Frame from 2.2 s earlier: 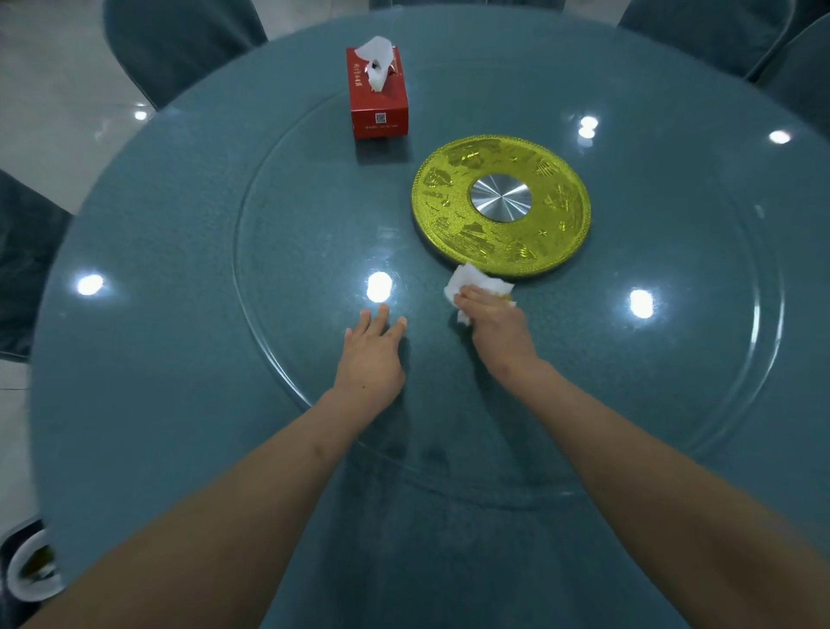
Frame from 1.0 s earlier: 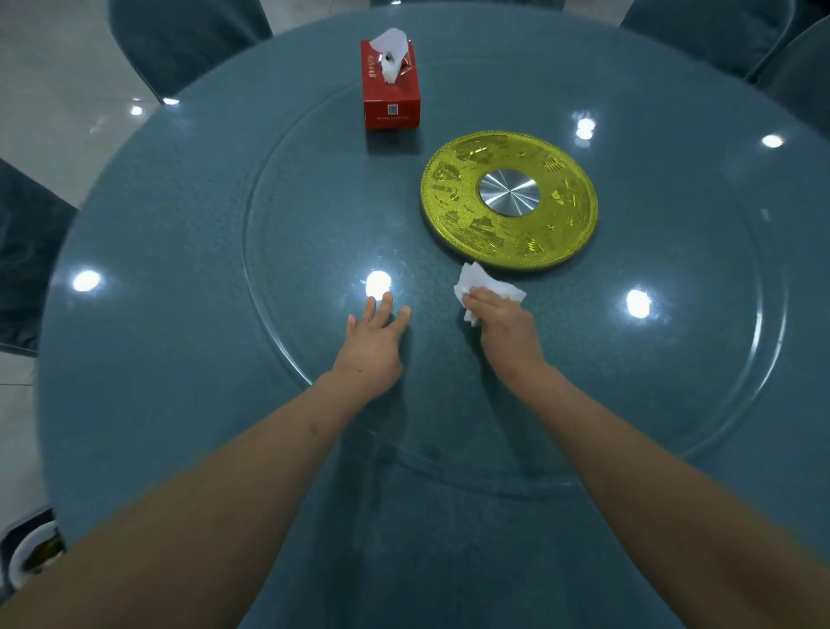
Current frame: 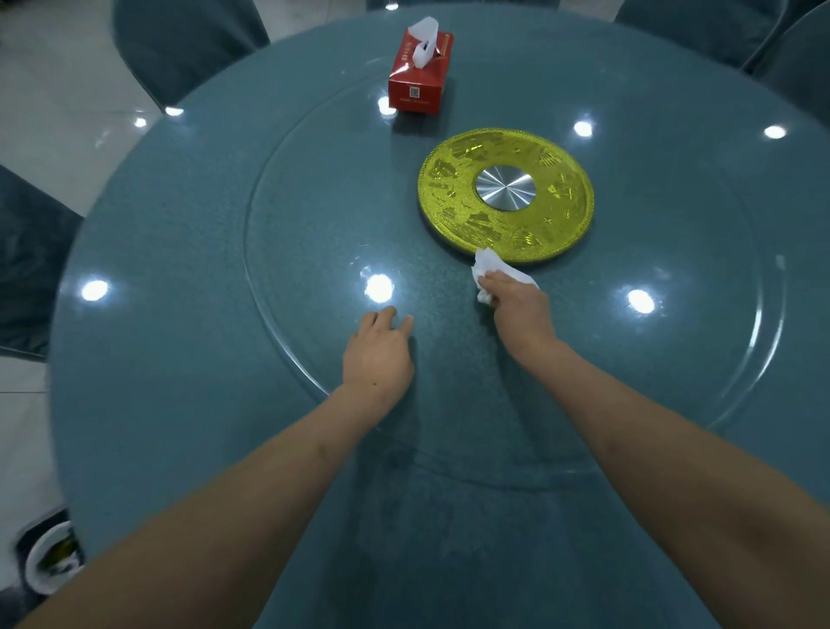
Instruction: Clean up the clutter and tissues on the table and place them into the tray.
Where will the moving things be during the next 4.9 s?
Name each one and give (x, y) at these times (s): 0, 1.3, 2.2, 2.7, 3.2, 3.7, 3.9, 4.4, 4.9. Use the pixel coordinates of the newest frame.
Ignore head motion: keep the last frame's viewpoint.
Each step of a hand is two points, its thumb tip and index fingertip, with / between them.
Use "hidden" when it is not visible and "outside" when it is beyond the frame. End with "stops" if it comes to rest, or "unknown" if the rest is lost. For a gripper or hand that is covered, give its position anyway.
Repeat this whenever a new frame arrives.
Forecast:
white wiping tissue: (498, 272) (502, 271) (473, 356) (500, 270) (458, 357) (454, 390) (479, 323) (477, 261) (434, 376)
left hand: (391, 347)/(404, 311) (426, 350)/(400, 309) (424, 336)/(408, 314) (411, 337)/(387, 297) (385, 329)/(385, 307) (423, 344)/(397, 317) (420, 340)/(390, 310) (384, 324)/(360, 287) (383, 330)/(379, 309)
right hand: (506, 297)/(486, 280) (507, 301)/(488, 280) (501, 385)/(464, 368) (513, 303)/(489, 280) (477, 388)/(446, 371) (483, 414)/(446, 402) (506, 351)/(471, 335) (488, 292)/(467, 275) (457, 403)/(420, 389)

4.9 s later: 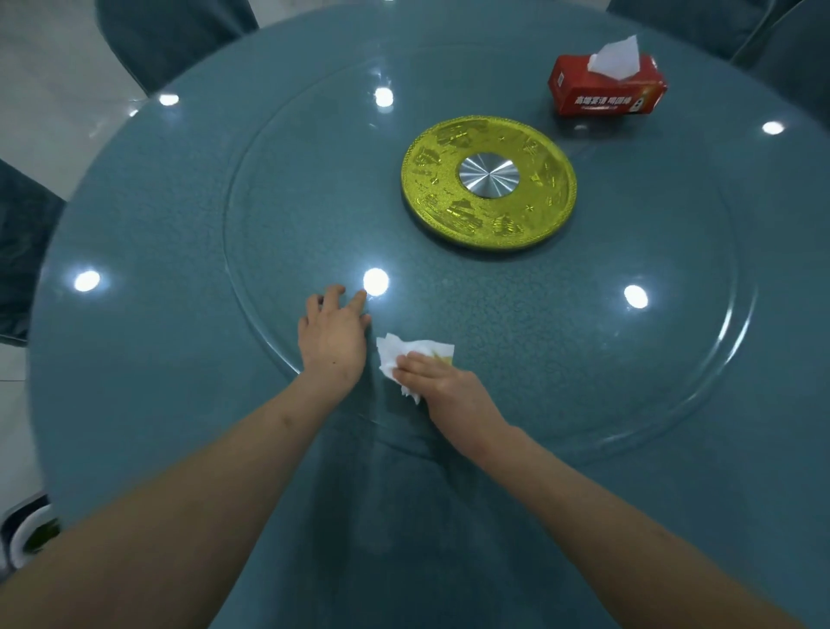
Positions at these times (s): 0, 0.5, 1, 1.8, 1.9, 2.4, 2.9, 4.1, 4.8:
white wiping tissue: (410, 358) (430, 329) (466, 245) (415, 371) (432, 345) (465, 246) (419, 320) (443, 247) (456, 375)
left hand: (360, 313)/(358, 293) (387, 333)/(363, 298) (339, 302)/(331, 272) (374, 333)/(371, 312) (383, 333)/(370, 308) (370, 312)/(344, 285) (355, 310)/(348, 290) (361, 311)/(334, 273) (367, 330)/(364, 308)
right hand: (432, 385)/(396, 371) (457, 356)/(422, 342) (482, 276)/(458, 256) (439, 395)/(405, 383) (457, 372)/(424, 358) (490, 279)/(460, 257) (443, 346)/(411, 333) (459, 281)/(432, 261) (487, 409)/(446, 387)

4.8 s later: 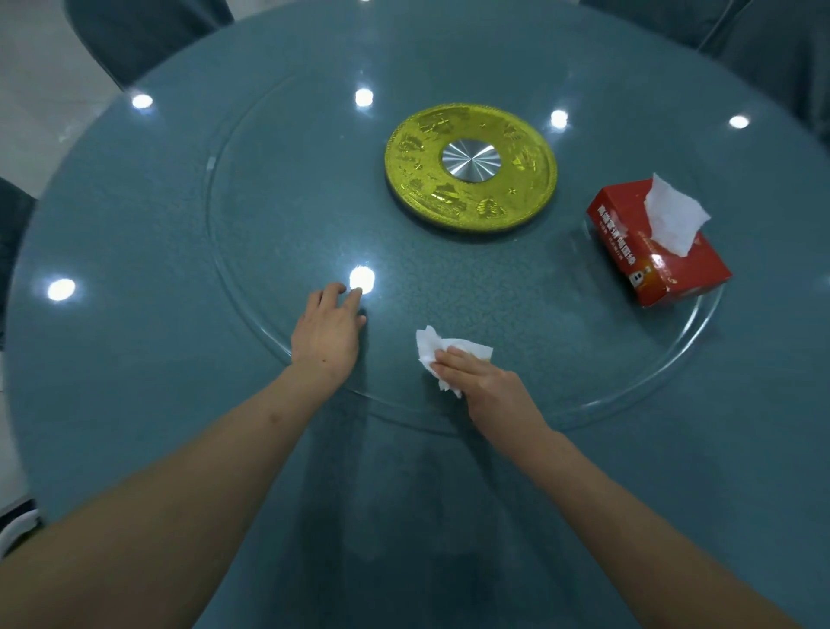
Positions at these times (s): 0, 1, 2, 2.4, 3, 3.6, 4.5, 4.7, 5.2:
white wiping tissue: (446, 353) (461, 347) (507, 353) (508, 244) (459, 296) (502, 265) (485, 408) (478, 459) (367, 499)
left hand: (356, 313)/(352, 291) (407, 328)/(350, 284) (465, 345)/(448, 305) (452, 342)/(436, 300) (436, 340)/(409, 295) (428, 339)/(403, 294) (383, 426)/(399, 413) (363, 471)/(377, 440) (109, 611)/(146, 557)
right hand: (478, 384)/(436, 365) (492, 381)/(452, 359) (525, 392)/(496, 363) (516, 271)/(496, 247) (482, 327)/(454, 308) (511, 296)/(493, 271) (503, 435)/(476, 419) (503, 502)/(484, 495) (397, 524)/(373, 515)

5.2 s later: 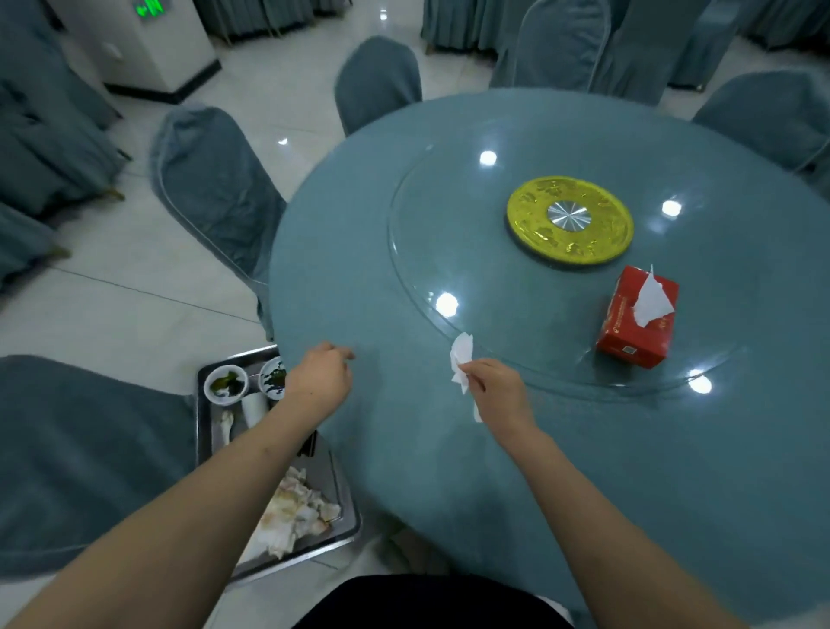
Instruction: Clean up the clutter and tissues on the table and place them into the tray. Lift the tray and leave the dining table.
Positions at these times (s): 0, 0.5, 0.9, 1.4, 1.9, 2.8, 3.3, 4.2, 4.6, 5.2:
white wiping tissue: (463, 363) (289, 405) (220, 487) (220, 516) (230, 530) (242, 535) (242, 535) (240, 549) (235, 621) outside
metal tray: (275, 460) (275, 460) (275, 460) (275, 460) (275, 460) (275, 460) (263, 445) (268, 456) (263, 508) (243, 589)
left hand: (341, 364)/(352, 355) (166, 461)/(184, 447) (129, 546)/(147, 524) (157, 568)/(172, 545) (188, 545)/(194, 524) (204, 512)/(212, 497) (203, 483)/(197, 469) (200, 476)/(184, 479) (186, 535)/(166, 542) outside
right hand: (474, 383)/(463, 374) (307, 420)/(296, 415) (236, 500)/(229, 492) (238, 527)/(235, 531) (246, 520)/(243, 526) (271, 482)/(268, 473) (315, 445)/(316, 436) (324, 440)/(341, 432) (331, 481)/(336, 477) (331, 551)/(329, 552)

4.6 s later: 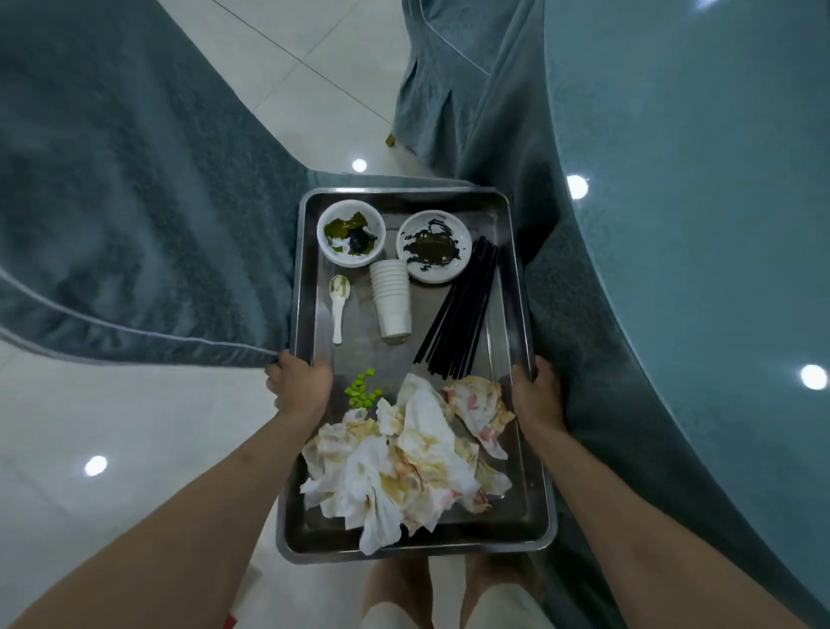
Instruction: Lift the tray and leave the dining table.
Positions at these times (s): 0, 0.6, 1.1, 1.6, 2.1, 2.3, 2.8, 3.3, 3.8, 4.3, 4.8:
white wiping tissue: (370, 489) outside outside outside hidden hidden hidden hidden hidden hidden hidden
metal tray: (412, 363) (412, 458) (398, 572) outside outside outside outside hidden hidden hidden hidden
left hand: (315, 360)/(285, 356) (268, 492)/(250, 480) outside/(145, 628) outside unknown
right hand: (519, 366)/(520, 361) (563, 486)/(554, 483) outside/(615, 611) outside unknown

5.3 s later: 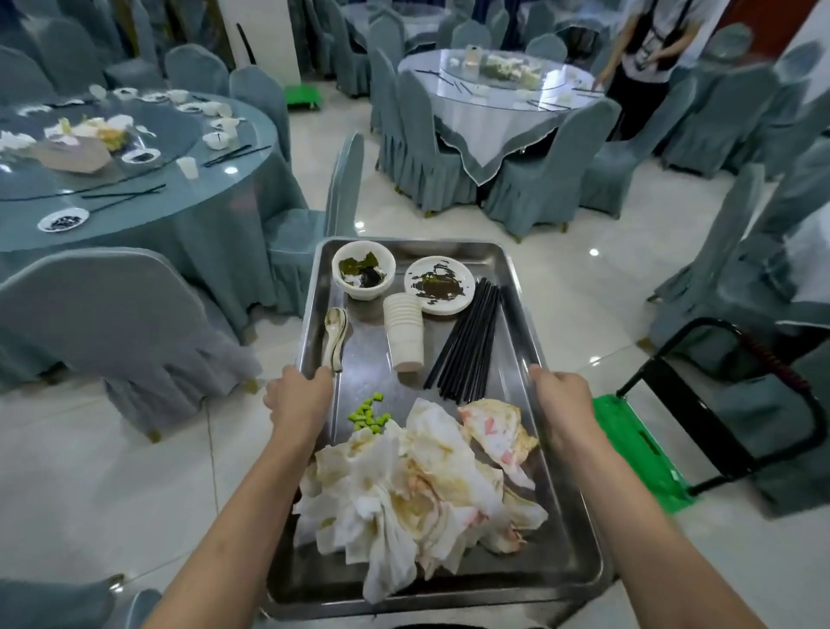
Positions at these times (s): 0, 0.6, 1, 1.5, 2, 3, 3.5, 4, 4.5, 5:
white wiping tissue: (384, 514) (438, 344) (462, 277) (470, 230) (503, 203) (600, 251) (625, 247) (610, 264) (577, 292) (553, 324)
metal tray: (423, 403) (482, 284) (506, 236) (523, 207) (565, 199) (660, 279) (660, 277) (632, 301) (594, 338) (564, 369)
left hand: (321, 369)/(308, 378) (410, 253)/(394, 258) (449, 206)/(436, 210) (489, 167)/(479, 173) (554, 156)/(547, 166) (692, 241)/(696, 254) (721, 255)/(722, 272) (693, 288)/(691, 310) (638, 323)/(638, 340) (601, 355)/(612, 369)
right hand: (529, 366)/(528, 395) (572, 269)/(567, 291) (587, 233)/(584, 245) (596, 218)/(590, 234) (619, 227)/(608, 234) (657, 316)/(634, 330) (614, 303)/(604, 296) (572, 307)/(562, 306) (540, 339)/(538, 337) (515, 375)/(514, 368)

